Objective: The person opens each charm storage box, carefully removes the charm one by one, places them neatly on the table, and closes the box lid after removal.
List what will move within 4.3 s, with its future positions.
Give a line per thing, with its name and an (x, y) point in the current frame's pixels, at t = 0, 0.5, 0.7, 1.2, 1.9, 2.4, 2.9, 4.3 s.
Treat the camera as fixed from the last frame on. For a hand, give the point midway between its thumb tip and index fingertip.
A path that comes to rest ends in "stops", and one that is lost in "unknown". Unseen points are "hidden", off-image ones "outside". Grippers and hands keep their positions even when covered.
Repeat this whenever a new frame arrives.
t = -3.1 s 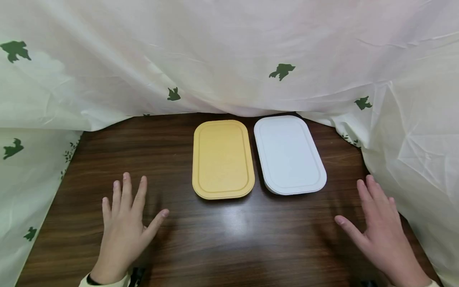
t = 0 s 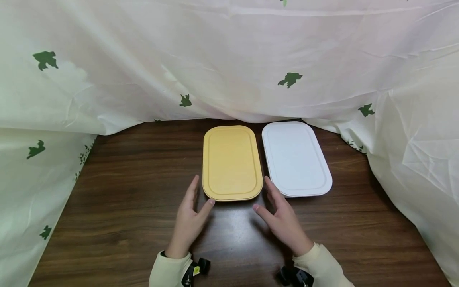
yellow box lid: (232, 162) (232, 162) (232, 161) (232, 160) (231, 160) (232, 160) (230, 160) (214, 158)
left hand: (208, 188) (212, 187) (212, 187) (216, 189) (217, 189) (222, 195) (221, 197) (206, 196)
right hand: (264, 192) (262, 191) (262, 191) (263, 189) (262, 189) (263, 189) (260, 191) (241, 184)

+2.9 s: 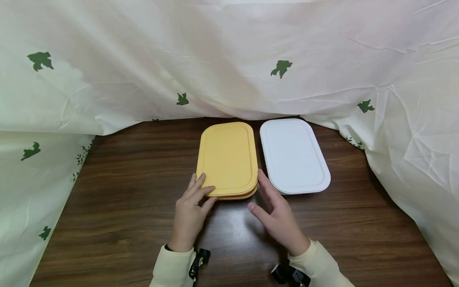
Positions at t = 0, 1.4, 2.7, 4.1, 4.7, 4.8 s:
yellow box lid: (227, 159) (210, 156) (199, 157) (185, 158) (175, 164) (174, 165)
left hand: (219, 196) (203, 194) (194, 196) (192, 201) (187, 203) (187, 203)
right hand: (257, 189) (238, 182) (201, 175) (250, 185) (258, 186) (258, 186)

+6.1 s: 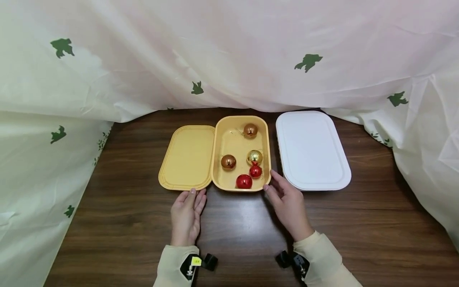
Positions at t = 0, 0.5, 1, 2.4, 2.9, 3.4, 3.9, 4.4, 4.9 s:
left hand: (197, 191) (197, 196) (199, 200) (233, 191) (250, 191) (269, 190) (286, 188) (297, 185) (299, 183)
right hand: (272, 179) (271, 179) (275, 181) (335, 189) (341, 188) (345, 184) (350, 181) (353, 177) (352, 174)

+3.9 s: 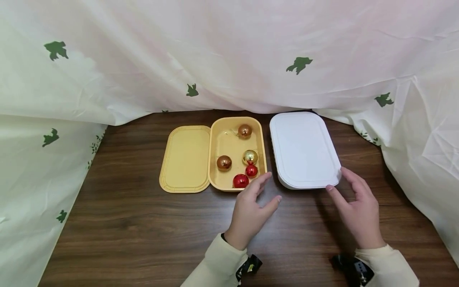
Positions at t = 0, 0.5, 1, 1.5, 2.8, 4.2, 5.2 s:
white box lid: (305, 150) (305, 150) (305, 150) (305, 148) (305, 146) (293, 147) (263, 146)
left hand: (280, 186) (291, 183) (293, 181) (293, 180) (288, 176) (275, 181) (249, 180)
right hand: (342, 178) (344, 174) (343, 172) (343, 169) (343, 169) (331, 174) (298, 172)

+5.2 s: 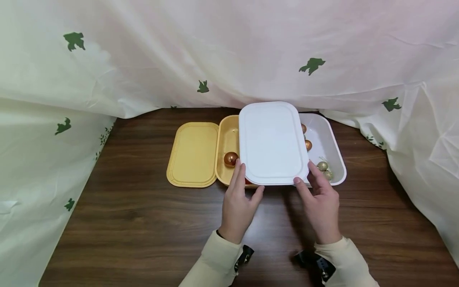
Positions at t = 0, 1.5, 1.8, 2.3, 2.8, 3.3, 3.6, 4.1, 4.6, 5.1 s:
white box lid: (273, 143) (232, 149) (224, 150) (213, 150) (206, 150) (198, 153) (191, 154) (184, 151) (158, 150) (142, 158)
left hand: (258, 176) (218, 179) (211, 181) (201, 184) (195, 186) (190, 187) (187, 189) (183, 190) (166, 190) (153, 189)
right hand: (307, 170) (265, 169) (257, 169) (245, 169) (232, 165) (220, 163) (207, 163) (227, 170) (290, 173) (342, 168)

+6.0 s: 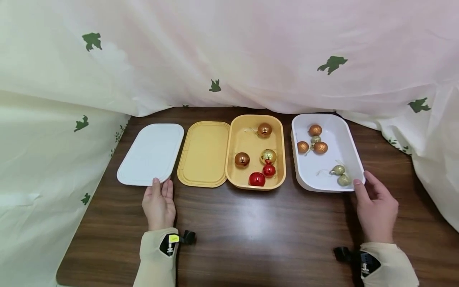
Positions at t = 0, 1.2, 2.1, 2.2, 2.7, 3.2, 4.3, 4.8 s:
left hand: (158, 178) (166, 190) (189, 196) (190, 195) (188, 188) (191, 188) (208, 184) (221, 182)
right hand: (369, 176) (359, 178) (359, 181) (359, 181) (359, 181) (361, 183) (335, 183) (311, 180)

